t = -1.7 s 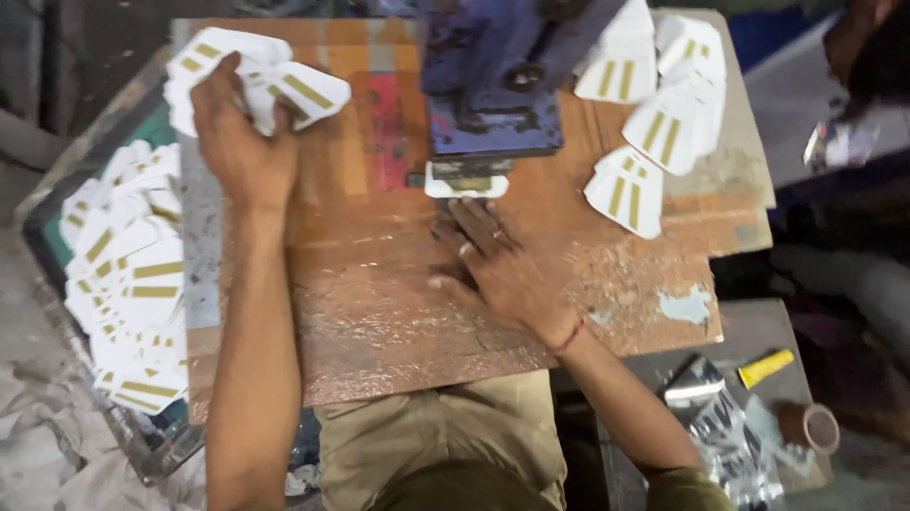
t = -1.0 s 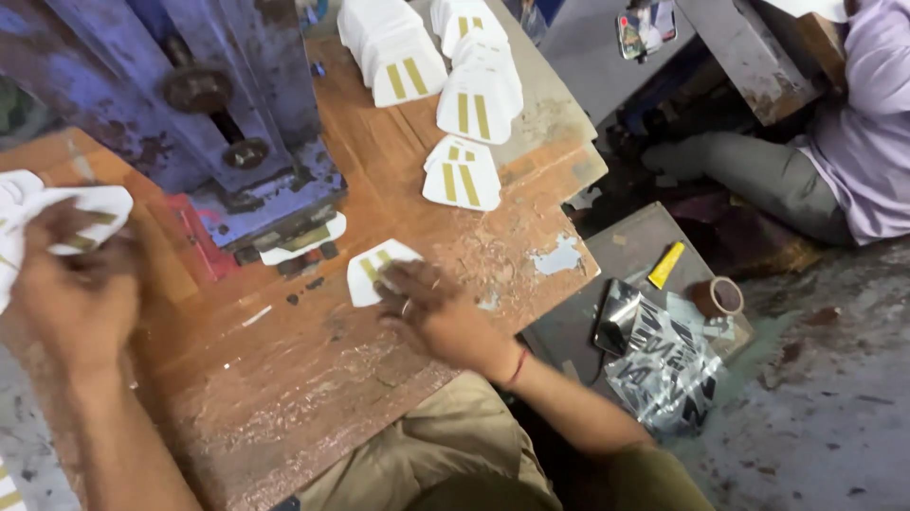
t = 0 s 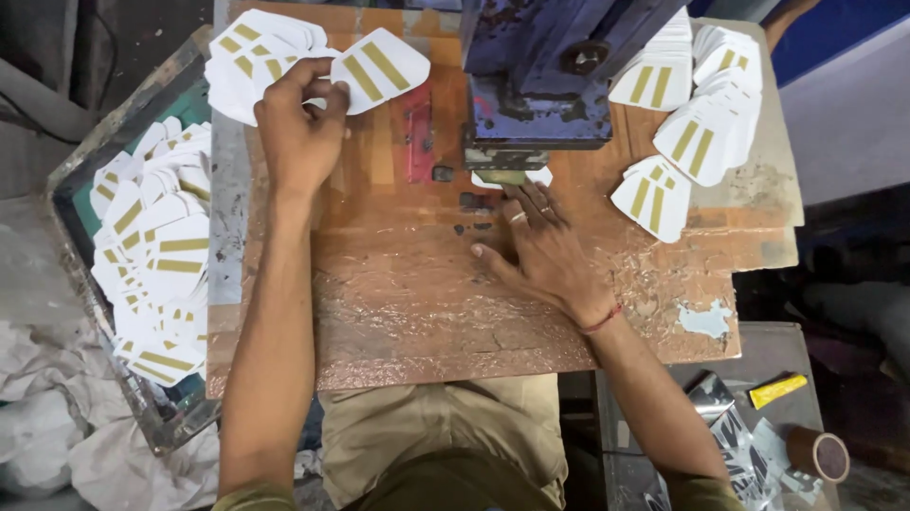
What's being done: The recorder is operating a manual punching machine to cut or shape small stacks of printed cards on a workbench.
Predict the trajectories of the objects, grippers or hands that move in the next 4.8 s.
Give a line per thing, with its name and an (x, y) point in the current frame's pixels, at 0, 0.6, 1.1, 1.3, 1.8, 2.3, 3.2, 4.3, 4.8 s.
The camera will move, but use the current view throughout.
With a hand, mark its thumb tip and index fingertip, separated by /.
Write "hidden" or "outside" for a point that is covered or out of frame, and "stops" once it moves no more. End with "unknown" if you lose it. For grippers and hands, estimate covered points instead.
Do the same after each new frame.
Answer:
white card with gold stripes: (378, 70) (382, 63) (374, 54) (334, 60) (322, 74) hidden hidden hidden hidden
white card with gold stripes: (512, 176) (493, 171) (493, 171) (493, 171) (490, 174) (345, 82) (331, 79) hidden hidden
white card with gold stripes: (651, 202) (651, 202) (654, 186) (547, 235) (546, 223) (492, 175) (486, 176) (335, 76) (324, 72)
white card with gold stripes: hidden hidden hidden (653, 192) (653, 192) (653, 192) (512, 235) (482, 169) (482, 169)
white card with gold stripes: hidden hidden hidden hidden hidden hidden (649, 189) (649, 189) (548, 224)
left hand: (337, 83)/(336, 63) (340, 76)/(341, 57) (334, 70)/(333, 51) (306, 69)/(280, 27) (450, 160)/(453, 140) (319, 97)/(293, 52) (426, 149)/(429, 110) (307, 84)/(276, 46) (317, 81)/(284, 39)
right hand: (476, 245)/(505, 211) (463, 255)/(480, 229) (643, 215)/(652, 202) (546, 277)/(548, 249) (497, 331)/(519, 258) (450, 252)/(462, 199) (513, 281)/(516, 257) (574, 233)/(584, 213) (578, 253)/(576, 249)

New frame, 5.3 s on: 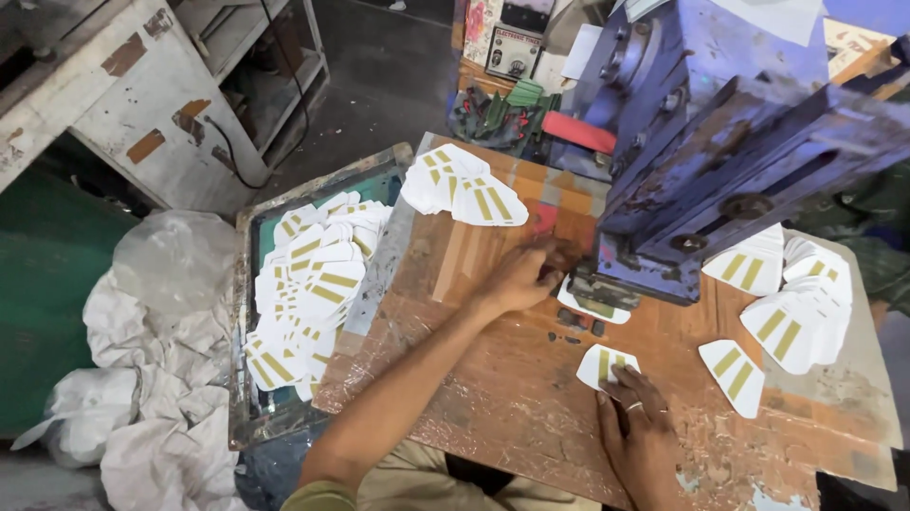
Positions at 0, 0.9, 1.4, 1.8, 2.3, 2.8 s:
white card with gold stripes: (593, 301) (493, 200) (496, 199) (496, 201) stops
white card with gold stripes: (607, 368) (608, 363) (610, 363) (611, 364) (607, 362) (623, 355)
left hand: (557, 274)/(567, 244) (480, 182)/(424, 134) (476, 181)/(420, 133) (471, 179)/(416, 132) (473, 177)/(418, 129) (479, 172)/(416, 128)
right hand: (604, 396)/(610, 385) (606, 391)/(611, 380) (608, 393)/(611, 380) (608, 394)/(612, 382) (606, 392)/(610, 380) (619, 372)/(621, 363)

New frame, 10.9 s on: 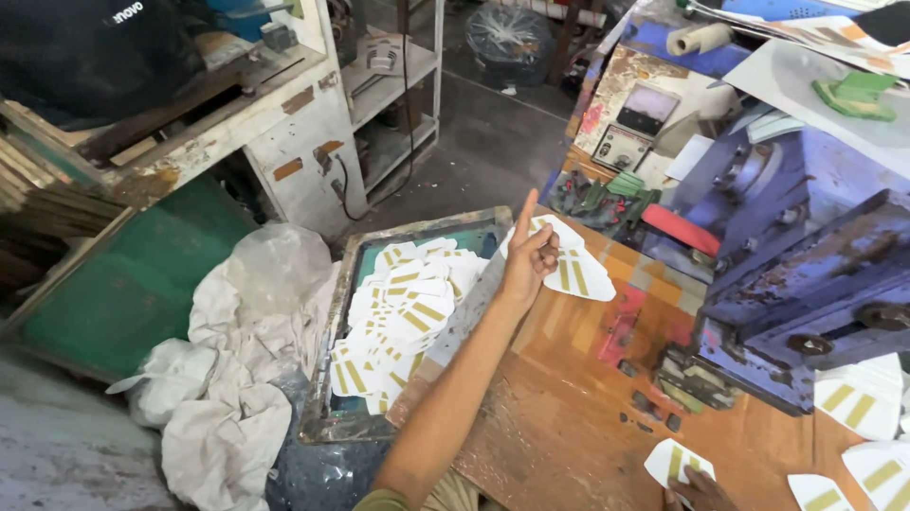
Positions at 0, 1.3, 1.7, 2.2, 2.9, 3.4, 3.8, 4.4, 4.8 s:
white card with gold stripes: (678, 464) hidden hidden hidden (693, 460) (693, 399) (692, 404) (692, 404) (676, 395)
white card with gold stripes: (820, 495) (820, 495) (820, 495) (820, 495) (820, 495) (820, 495) (820, 495) (718, 487) (705, 465)
left hand: (549, 226)/(534, 193) (525, 220)/(536, 198) (571, 239)/(585, 242) (616, 299)/(607, 295) (592, 278)/(593, 271) (613, 287)/(612, 281) (611, 288)/(611, 282) (615, 306)/(622, 290) (635, 359)/(647, 335)

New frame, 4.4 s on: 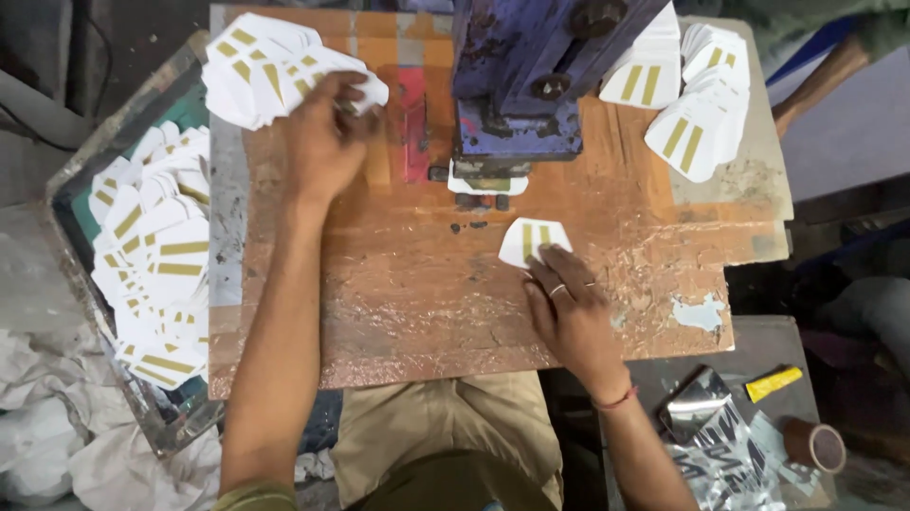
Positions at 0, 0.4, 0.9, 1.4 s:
white card with gold stripes: (488, 179) (470, 175) (361, 79) (347, 104)
white card with gold stripes: (535, 243) (517, 231) (497, 172) (480, 181)
left hand: (368, 111)/(364, 85) (422, 160)/(420, 124) (327, 89)/(329, 68) (325, 106)/(307, 106)
right hand: (537, 276)/(540, 258) (485, 324)/(498, 261) (454, 259)/(466, 197) (516, 290)/(522, 237)

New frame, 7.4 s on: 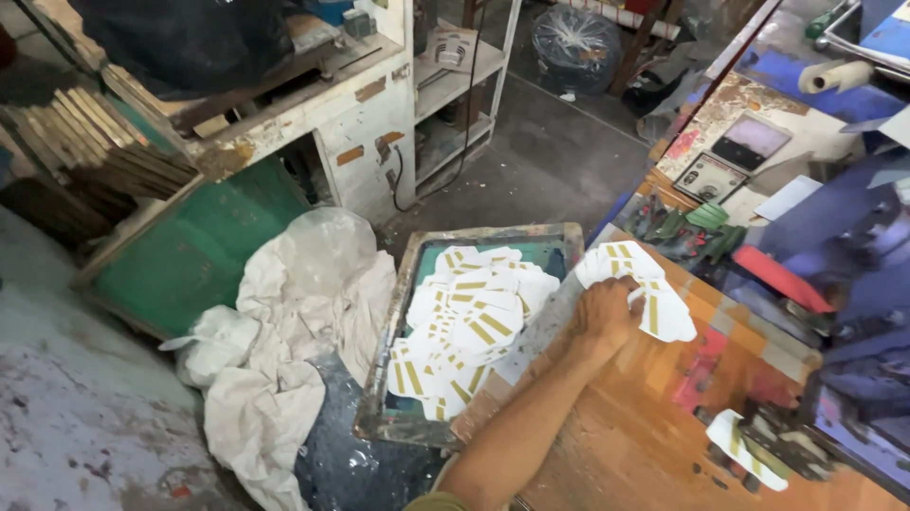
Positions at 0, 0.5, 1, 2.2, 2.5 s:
white card with gold stripes: (661, 312) (656, 294) (666, 309) hidden hidden
white card with gold stripes: (746, 449) (746, 449) (746, 449) (679, 335) (677, 319)
white card with gold stripes: hidden outside outside (764, 462) (765, 465)
left hand: (640, 299)/(635, 289) (620, 291)/(616, 279) (646, 294)/(641, 278) (668, 328)/(657, 310) (667, 316)/(660, 307)

